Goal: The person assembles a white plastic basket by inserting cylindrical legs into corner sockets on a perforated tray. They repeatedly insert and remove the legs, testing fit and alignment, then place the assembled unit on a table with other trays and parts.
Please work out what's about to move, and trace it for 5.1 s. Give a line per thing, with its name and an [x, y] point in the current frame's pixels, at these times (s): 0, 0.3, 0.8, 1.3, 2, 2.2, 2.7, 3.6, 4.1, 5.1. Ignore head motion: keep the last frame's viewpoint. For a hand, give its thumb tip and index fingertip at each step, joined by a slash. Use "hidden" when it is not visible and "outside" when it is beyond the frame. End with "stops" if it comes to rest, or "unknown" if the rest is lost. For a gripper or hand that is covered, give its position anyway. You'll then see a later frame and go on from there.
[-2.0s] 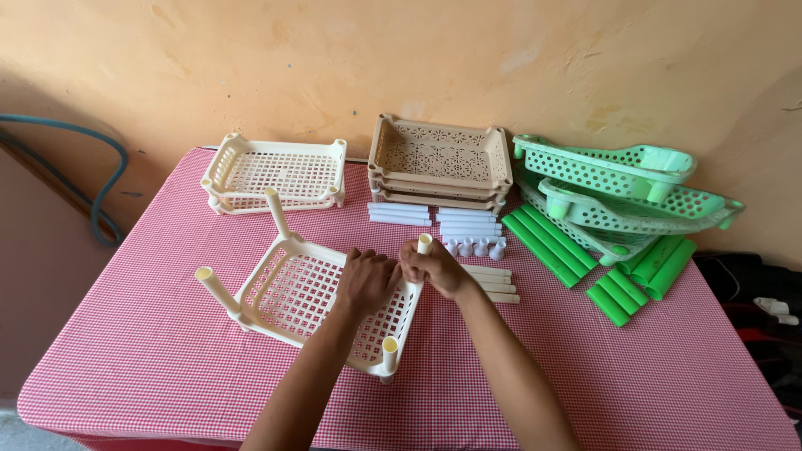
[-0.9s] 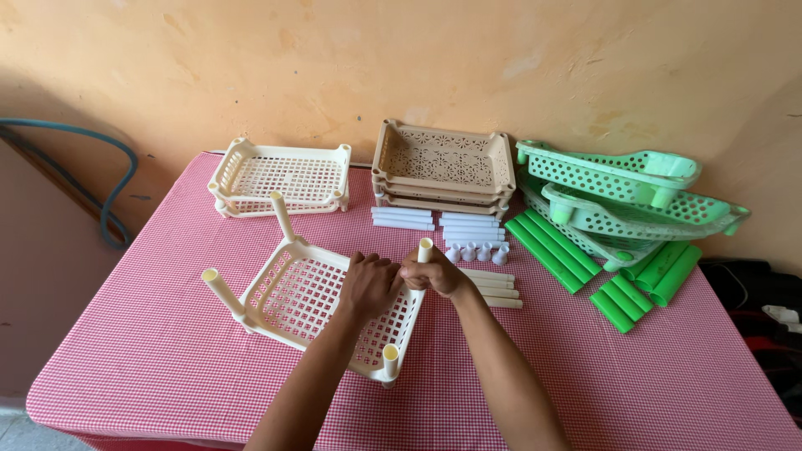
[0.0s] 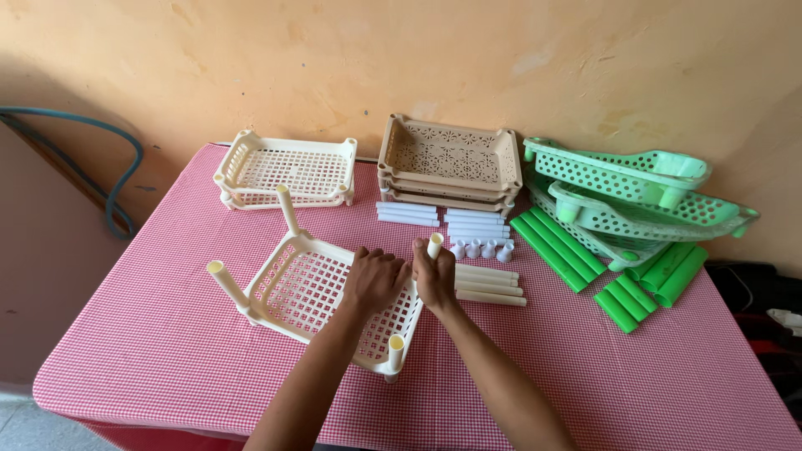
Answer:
cream tube leg: [431, 254] [433, 251] [451, 233] [486, 288] [494, 308] stops
cream tube leg: [396, 353] [396, 353] [396, 353] [396, 353] [396, 353] [396, 353] [430, 285] [433, 282] stops
left hand: [406, 262]/[397, 280] [407, 262]/[399, 279] [406, 264]/[399, 281] [409, 265]/[398, 282] [412, 265]/[399, 282] [413, 262]/[400, 282] [379, 226]/[368, 257] [379, 225]/[371, 254] stops
right hand: [418, 242]/[419, 267] [421, 243]/[420, 260] [438, 225]/[438, 245] [481, 297]/[481, 283] [489, 318]/[490, 303] [473, 323]/[478, 305] [408, 291]/[413, 290] [418, 281]/[440, 297] [422, 268]/[415, 287] [426, 274]/[418, 283]

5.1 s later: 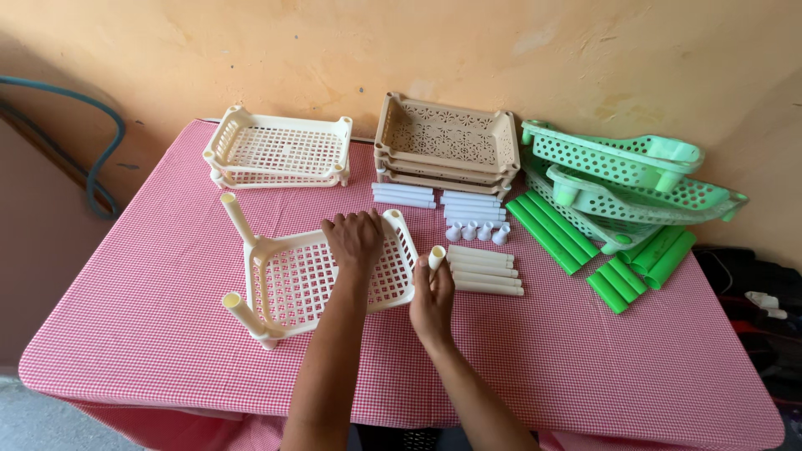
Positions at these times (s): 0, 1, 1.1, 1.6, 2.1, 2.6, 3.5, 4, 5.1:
cream perforated tray: [331, 276] [332, 274] [331, 274] [331, 275] [330, 273] [330, 274] [330, 276] [331, 275] [315, 272]
cream tube leg: [432, 266] [431, 263] [431, 265] [432, 261] [429, 261] [440, 256] [489, 302] [485, 303] [493, 305]
cream tube leg: [247, 317] [247, 317] [247, 317] [247, 317] [247, 317] [247, 317] [247, 317] [247, 317] [270, 337]
left hand: [374, 208]/[367, 236] [374, 207]/[366, 236] [374, 207]/[367, 236] [374, 208]/[367, 237] [374, 207]/[367, 236] [375, 209]/[366, 238] [376, 210]/[367, 240] [390, 197]/[383, 200] [280, 329]/[273, 325]
right hand: [423, 259]/[415, 267] [408, 267]/[413, 275] [415, 266]/[412, 270] [416, 250]/[422, 279] [410, 273]/[414, 267] [446, 263]/[437, 253] [485, 313]/[491, 296] [473, 318]/[482, 296] [337, 322]/[354, 310]

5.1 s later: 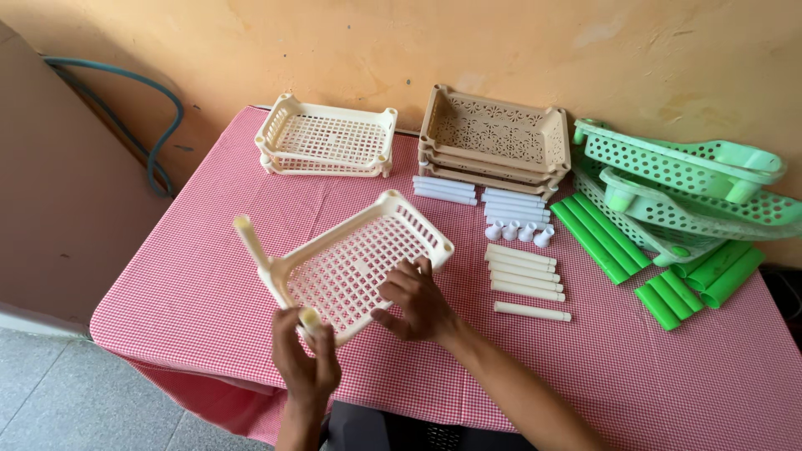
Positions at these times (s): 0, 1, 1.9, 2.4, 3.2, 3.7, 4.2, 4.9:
cream tube leg: [311, 324] [449, 286] stops
left hand: [320, 318]/[314, 313] [434, 314]/[426, 294] [432, 315]/[429, 312] [421, 320]/[424, 315] [431, 315]/[425, 308] [425, 320]/[421, 317] [434, 317]/[428, 311] [428, 320]/[420, 319]
right hand: [374, 316]/[390, 306] [427, 284]/[431, 296] [431, 287]/[449, 299] [430, 273]/[429, 297] [423, 287]/[430, 298] [426, 265]/[429, 300] [425, 289]/[445, 307] [430, 266]/[433, 301]

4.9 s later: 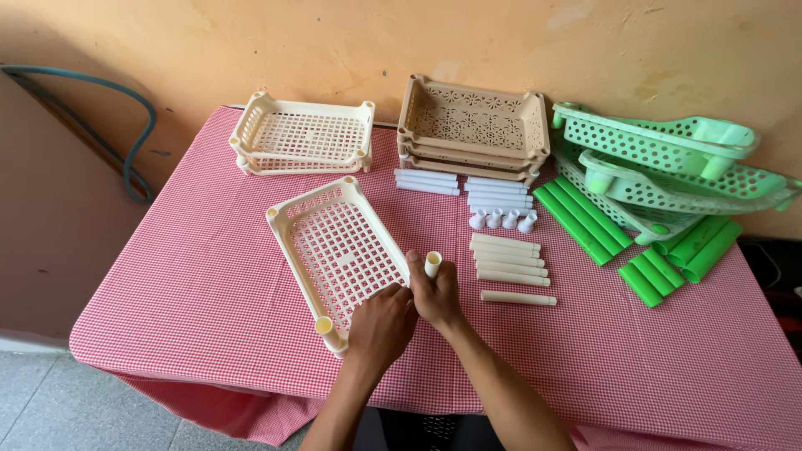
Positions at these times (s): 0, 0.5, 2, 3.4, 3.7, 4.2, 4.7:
cream perforated tray: [345, 262] [344, 262] [343, 262] [346, 259] [337, 261] [319, 253] [338, 248]
cream tube leg: [431, 268] [428, 267] [493, 246] [509, 289] stops
cream tube leg: [328, 333] [328, 333] [328, 333] [328, 333] [328, 333] [393, 278] [422, 267]
left hand: [414, 309]/[406, 308] [420, 305]/[413, 304] [422, 304]/[410, 301] [366, 375]/[324, 356] [347, 355]/[330, 312] [409, 296]/[388, 284] [423, 294]/[397, 262]
right hand: [411, 256]/[417, 290] [410, 276]/[431, 291] [502, 273]/[489, 253] [440, 322]/[443, 313] [388, 346]/[387, 327] [388, 301]/[386, 274] [410, 276]/[412, 275]

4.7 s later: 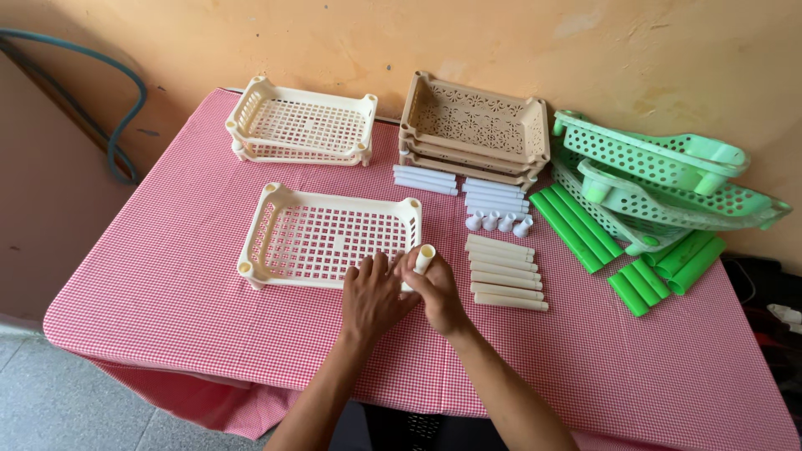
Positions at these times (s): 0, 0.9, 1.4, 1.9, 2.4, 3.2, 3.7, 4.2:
cream tube leg: [421, 264] [420, 261] [423, 263] [421, 260] [423, 260] [420, 259] [424, 261] [466, 239]
left hand: [417, 292]/[393, 259] [414, 290]/[389, 276] [403, 278]/[395, 259] [413, 290]/[392, 279] [402, 275]/[396, 254] [410, 292]/[390, 276] [401, 282]/[393, 265] [412, 295]/[391, 263]
right hand: [409, 272]/[410, 272] [406, 261]/[418, 276] [405, 250]/[400, 271] [411, 261]/[426, 278] [406, 259]/[402, 263] [402, 268]/[412, 278] [406, 256]/[401, 273] [454, 241]/[452, 265]

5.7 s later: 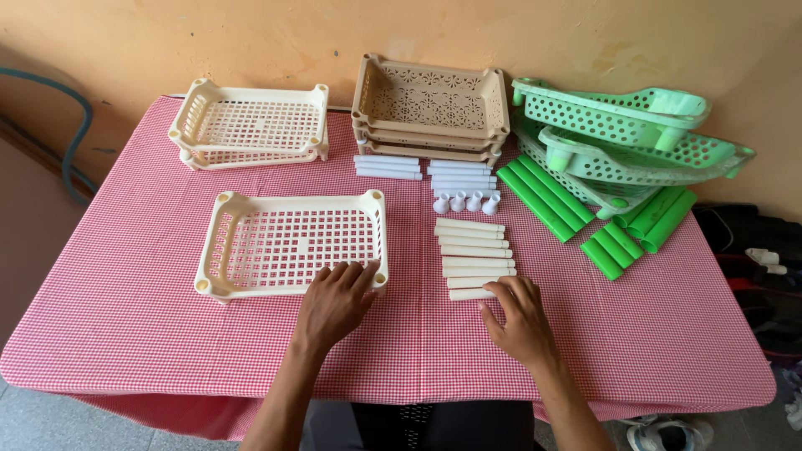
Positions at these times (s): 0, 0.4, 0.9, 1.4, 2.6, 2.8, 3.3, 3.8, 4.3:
cream perforated tray: [296, 246] [316, 259] [337, 261] [348, 271] [208, 269] [199, 283] [208, 287] [209, 287] [275, 272]
short cream foot peg: hidden [420, 285] [432, 287] [440, 296] [388, 231] [345, 196] [322, 172] stops
left hand: [373, 288]/[373, 262] [386, 277]/[398, 253] [409, 286]/[410, 273] [419, 294]/[418, 288] [289, 311]/[298, 285] [276, 323]/[289, 299] [277, 331]/[297, 303] [287, 331]/[296, 306] [335, 348]/[330, 333]
right hand: [480, 307]/[488, 289] [427, 302]/[423, 281] [431, 279]/[420, 271] [437, 285]/[428, 291] [383, 236]/[388, 231] [343, 198]/[344, 190] [321, 171]/[324, 166] [322, 173]/[335, 153] [388, 232]/[380, 234]

